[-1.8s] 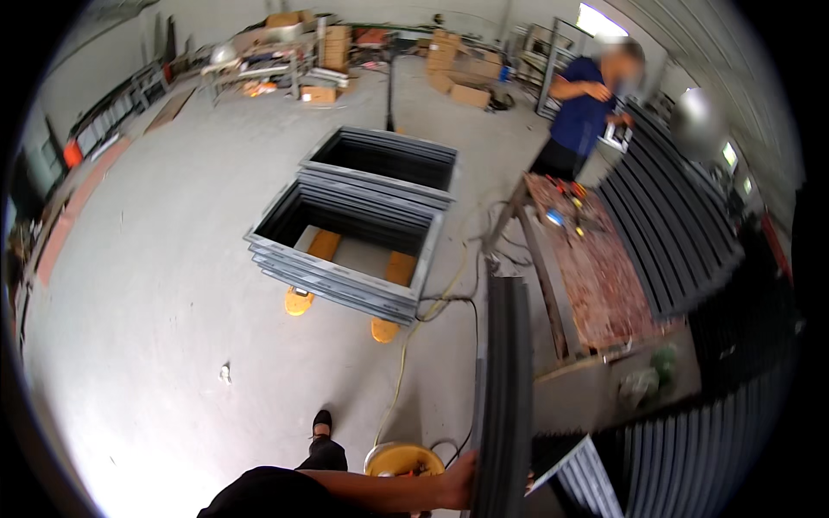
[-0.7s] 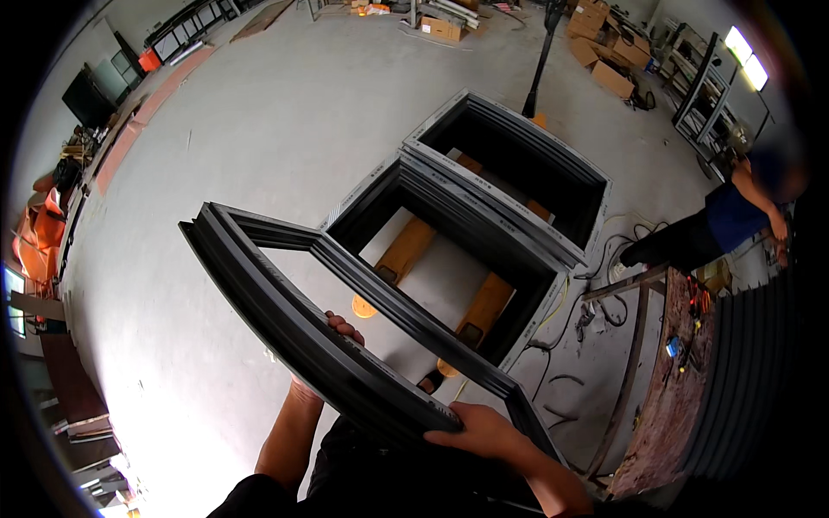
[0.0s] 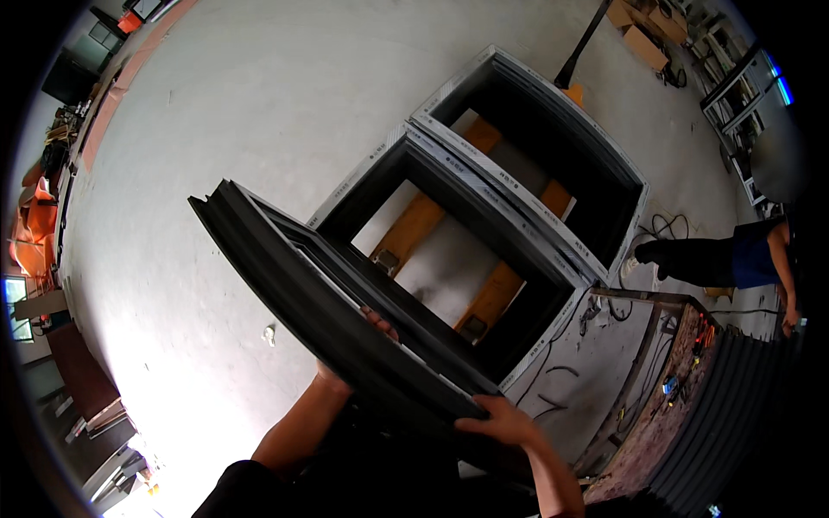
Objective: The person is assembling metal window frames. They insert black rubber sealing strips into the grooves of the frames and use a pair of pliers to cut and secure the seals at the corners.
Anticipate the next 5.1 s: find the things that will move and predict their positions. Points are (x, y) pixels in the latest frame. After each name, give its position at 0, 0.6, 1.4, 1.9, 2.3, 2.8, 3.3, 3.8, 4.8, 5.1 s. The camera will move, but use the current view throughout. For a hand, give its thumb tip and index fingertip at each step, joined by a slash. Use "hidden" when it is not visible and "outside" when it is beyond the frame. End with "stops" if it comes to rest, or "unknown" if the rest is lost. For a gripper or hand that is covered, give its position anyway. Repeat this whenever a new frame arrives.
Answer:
grey metal window frame with white tape: (369, 334) (452, 257) (447, 249) (464, 261) (475, 252) (478, 263) (501, 301) stops
left hand: (345, 314)/(365, 310) (453, 188)/(476, 186) (388, 327)/(383, 313) (367, 321)/(373, 318) (360, 294)/(369, 291) (356, 303)/(362, 295) (353, 309)/(352, 300) (404, 385)/(403, 382) (492, 494)/(491, 492) (480, 509)/(479, 506)
right hand: (457, 424)/(468, 411) (550, 296)/(570, 274) (481, 330)/(493, 315) (453, 391)/(465, 378) (454, 374)/(458, 372) (432, 371)/(439, 370) (416, 397)/(420, 393) (348, 483)/(346, 479) (418, 514)/(415, 510) (429, 512)/(427, 507)

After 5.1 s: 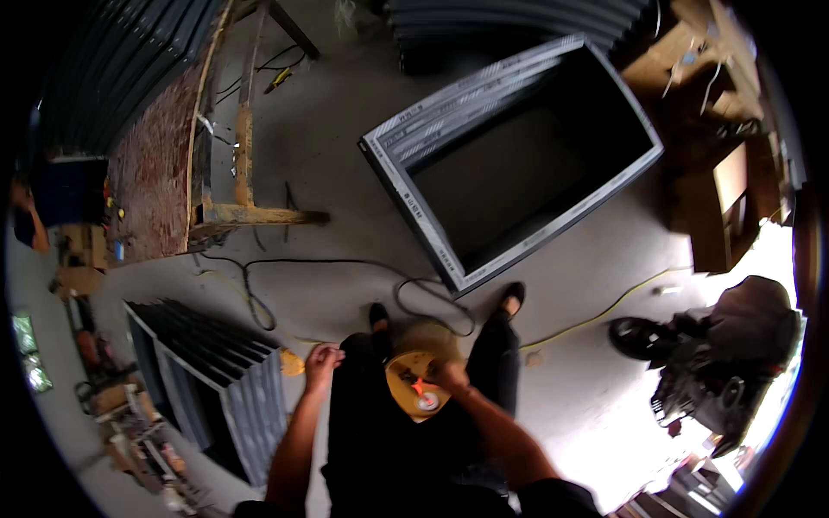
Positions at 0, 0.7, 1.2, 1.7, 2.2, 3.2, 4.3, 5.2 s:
grey metal window frame with white tape: (513, 158) (513, 158) (513, 158) (513, 158) (513, 158) (513, 158) (503, 160) (462, 156)
orange-handled pliers: (414, 382) (414, 382) (414, 382) (414, 382) (411, 380) (430, 321) (504, 259) (416, 233)
long black rubber sealing strip: (343, 262) (343, 262) (362, 266) (367, 263) (386, 322) (358, 262) (385, 270) (354, 262)
left hand: (332, 348)/(335, 346) (376, 300)/(378, 299) (375, 303)/(378, 306) (378, 304)/(382, 305) (372, 286)/(383, 294) (332, 234)/(343, 238) (361, 266)/(371, 270) (352, 243)/(357, 246)
right hand: (427, 370)/(429, 365) (435, 329)/(435, 330) (410, 304)/(411, 304) (401, 293)/(406, 298) (403, 359)/(410, 355) (423, 314)/(420, 315) (496, 274)/(508, 251) (408, 264)/(412, 230)

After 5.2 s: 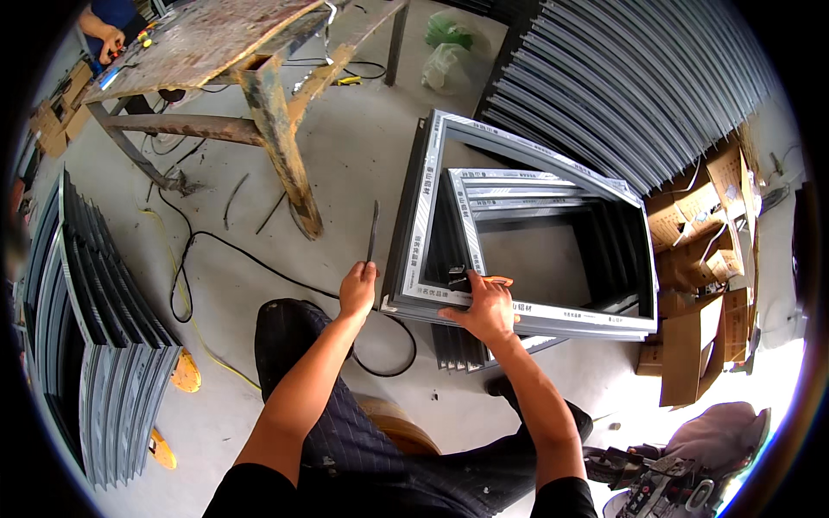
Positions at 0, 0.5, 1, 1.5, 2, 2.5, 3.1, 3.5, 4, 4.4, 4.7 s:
grey metal window frame with white tape: (528, 231) (520, 266) (537, 259) stops
orange-handled pliers: (477, 280) (466, 336) (544, 319) (419, 492) (464, 457) (501, 415) (430, 441) (428, 438) (427, 439) (431, 434) (441, 457)
long black rubber sealing strip: (339, 295) (331, 297) (338, 305) (409, 372) (439, 411) (448, 451) (423, 438) (423, 430) stops
left hand: (371, 263)/(372, 271) (374, 295)/(369, 303) (385, 285)/(381, 291) (403, 397)/(415, 396) (428, 434)/(442, 432) (427, 460)/(430, 461) (413, 447)/(412, 439) (413, 451)/(415, 444) (414, 451)/(415, 445) (414, 449)/(415, 445) (409, 442)/(413, 436)
right hand: (447, 314)/(473, 275) (428, 373)/(460, 331) (535, 331)/(533, 332) (421, 487)/(400, 474) (462, 466)/(458, 438) (479, 433)/(495, 413) (428, 470)/(441, 451) (429, 465)/(442, 443) (429, 466)/(443, 442) (449, 458)/(455, 442) (466, 497)/(484, 480)

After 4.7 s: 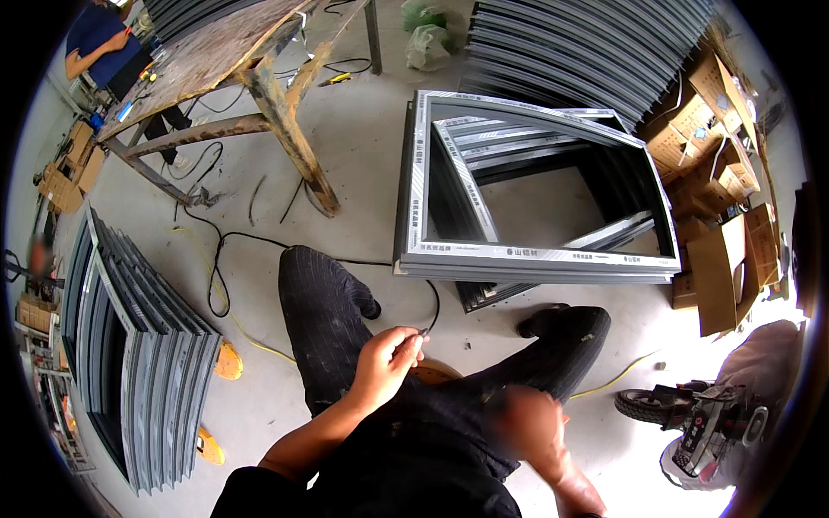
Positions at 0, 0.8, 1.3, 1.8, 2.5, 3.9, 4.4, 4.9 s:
orange-handled pliers: (470, 384) (503, 437) stops
long black rubber sealing strip: (431, 324) (394, 285) (397, 290) (401, 299) (397, 304) (397, 303) (398, 302) (417, 290)
left hand: (420, 342)/(424, 337) (377, 265)/(396, 260) (393, 254)/(391, 253) (400, 266)/(395, 258) (402, 272)/(398, 273) (405, 224)/(409, 235) (405, 210)/(409, 224) (394, 238)/(399, 247)
right hand: (498, 421)/(514, 399) (404, 323)/(411, 305) (411, 310)/(411, 312) (410, 321)/(410, 326) (402, 327)/(401, 330) (406, 323)/(405, 326) (409, 323)/(408, 326) (433, 294)/(435, 286)

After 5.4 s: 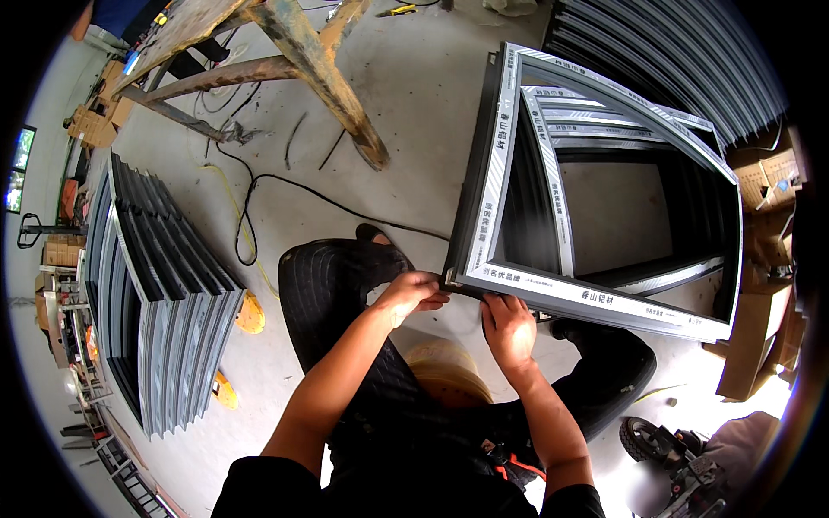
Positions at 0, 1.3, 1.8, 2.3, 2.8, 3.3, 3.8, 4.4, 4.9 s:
grey metal window frame with white tape: (598, 197) (601, 198) (599, 198) (598, 196) (602, 198) (611, 199) (615, 198) (602, 183) (588, 179)
long black rubber sealing strip: (466, 293) (466, 292) (464, 287) (464, 284) (469, 286) (494, 301) (579, 315) (538, 232) (567, 243)
left hand: (440, 285)/(445, 285) (445, 287)/(448, 288) (441, 284)/(442, 281) (445, 274)/(443, 279) (452, 276)/(449, 282) (471, 281)/(468, 288) (472, 284)/(475, 291) (419, 133)/(424, 138) (417, 133)/(425, 139)
right hand: (488, 307)/(490, 297) (489, 303)/(489, 297) (488, 302)/(487, 297) (486, 300)/(486, 296) (491, 302)/(487, 295) (518, 316)/(516, 299) (662, 301)/(677, 290) (592, 251)/(600, 235) (688, 358)/(693, 345)

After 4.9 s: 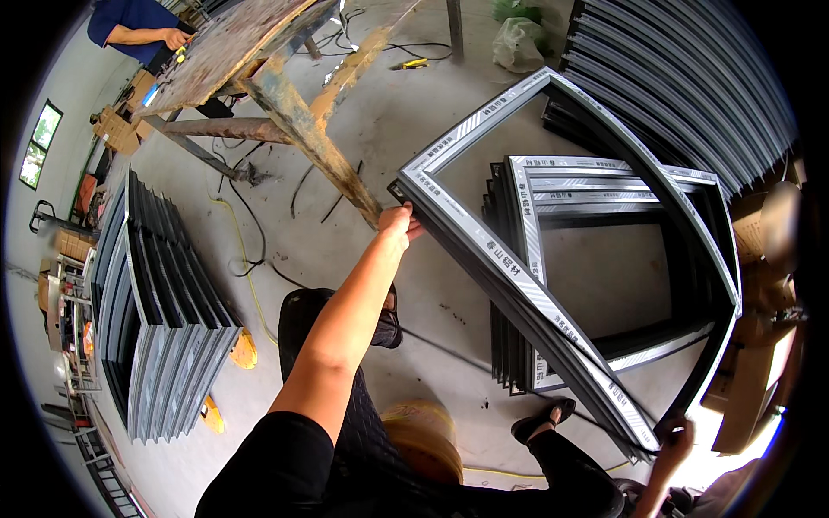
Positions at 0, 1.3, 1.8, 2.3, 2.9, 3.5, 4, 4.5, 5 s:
grey metal window frame with white tape: (576, 253) (593, 271) (585, 260) (582, 259) (589, 266) (591, 264) (601, 269) (601, 267) (592, 262)
long black rubber sealing strip: (544, 321) (532, 340) (543, 338) (544, 369) (557, 348) (557, 352) (565, 367) (564, 372) (549, 360)
left hand: (409, 202)/(416, 207) (410, 200)/(413, 207) (415, 213)/(418, 218) (422, 216)/(426, 220) (429, 218)/(433, 224) (459, 251)/(456, 256) (487, 281)/(482, 286) (500, 298)/(494, 304) (436, 233)/(439, 244)
right hand: (669, 432)/(675, 419) (654, 469)/(634, 487) (661, 446)/(646, 460) (654, 488)/(643, 490) (665, 446)/(650, 462) (646, 438)/(638, 449) (638, 443)/(636, 448) (634, 444)/(635, 444) (627, 448)/(634, 451)

